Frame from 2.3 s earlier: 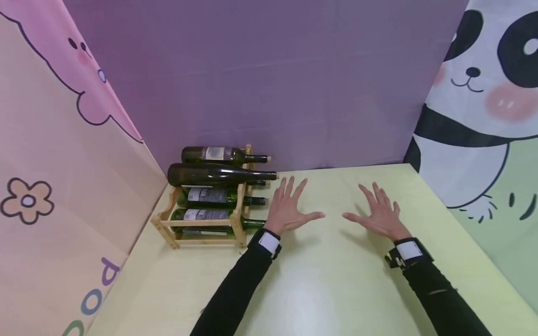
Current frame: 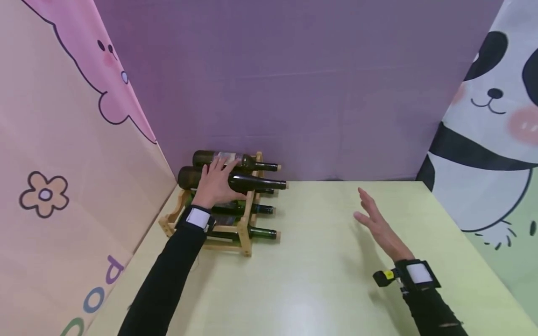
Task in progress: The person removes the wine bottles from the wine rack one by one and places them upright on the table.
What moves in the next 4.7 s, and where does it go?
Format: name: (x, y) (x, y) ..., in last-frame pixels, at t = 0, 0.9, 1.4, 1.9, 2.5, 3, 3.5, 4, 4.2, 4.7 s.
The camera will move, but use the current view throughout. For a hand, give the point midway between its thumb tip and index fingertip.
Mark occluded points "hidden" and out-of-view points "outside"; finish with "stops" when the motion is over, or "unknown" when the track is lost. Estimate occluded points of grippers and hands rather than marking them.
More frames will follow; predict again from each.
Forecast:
tall tapered green wine bottle: (227, 181) (228, 181) (228, 182) (231, 171) (246, 160) (268, 157) (290, 164) (305, 188) (309, 196) (315, 207)
left hand: (243, 177) (240, 183) (241, 181) (244, 169) (256, 159) (278, 156) (299, 170) (313, 193) (319, 202) (326, 209)
right hand: (359, 199) (354, 200) (356, 199) (352, 198) (349, 190) (345, 175) (344, 163) (330, 157) (320, 157) (298, 170)

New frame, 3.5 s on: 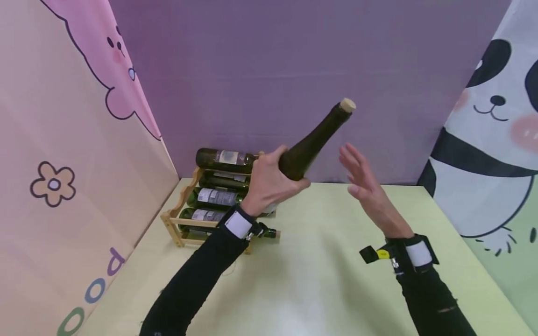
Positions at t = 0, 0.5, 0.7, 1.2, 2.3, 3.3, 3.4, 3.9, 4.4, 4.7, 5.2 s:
tall tapered green wine bottle: (294, 163) (308, 187) (312, 195) (318, 206) (330, 218) (382, 194) (388, 192) (413, 185) (421, 187) (420, 188) (419, 192)
left hand: (302, 170) (316, 193) (322, 201) (328, 209) (332, 220) (251, 220) (250, 223) (246, 228) stops
right hand: (347, 163) (334, 156) (323, 157) (301, 169) (328, 188) (389, 163) (395, 160) (421, 149) (429, 147) (429, 149) (429, 152)

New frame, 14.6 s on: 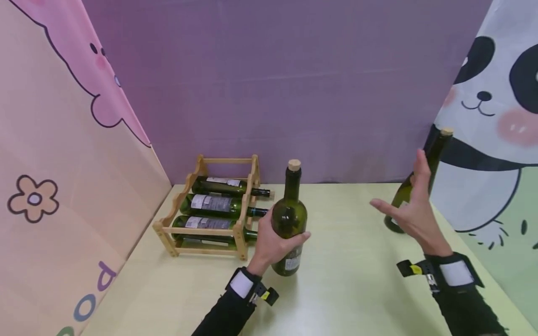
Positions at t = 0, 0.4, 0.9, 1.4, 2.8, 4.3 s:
dark green wine bottle with rounded shoulders: (288, 224) (300, 233) (309, 241) (311, 245) (346, 197) (371, 172)
left hand: (303, 219) (314, 228) (323, 236) (324, 236) (263, 214) (240, 234)
right hand: (398, 176) (348, 185) (299, 202) (301, 217) (348, 166) (371, 138)

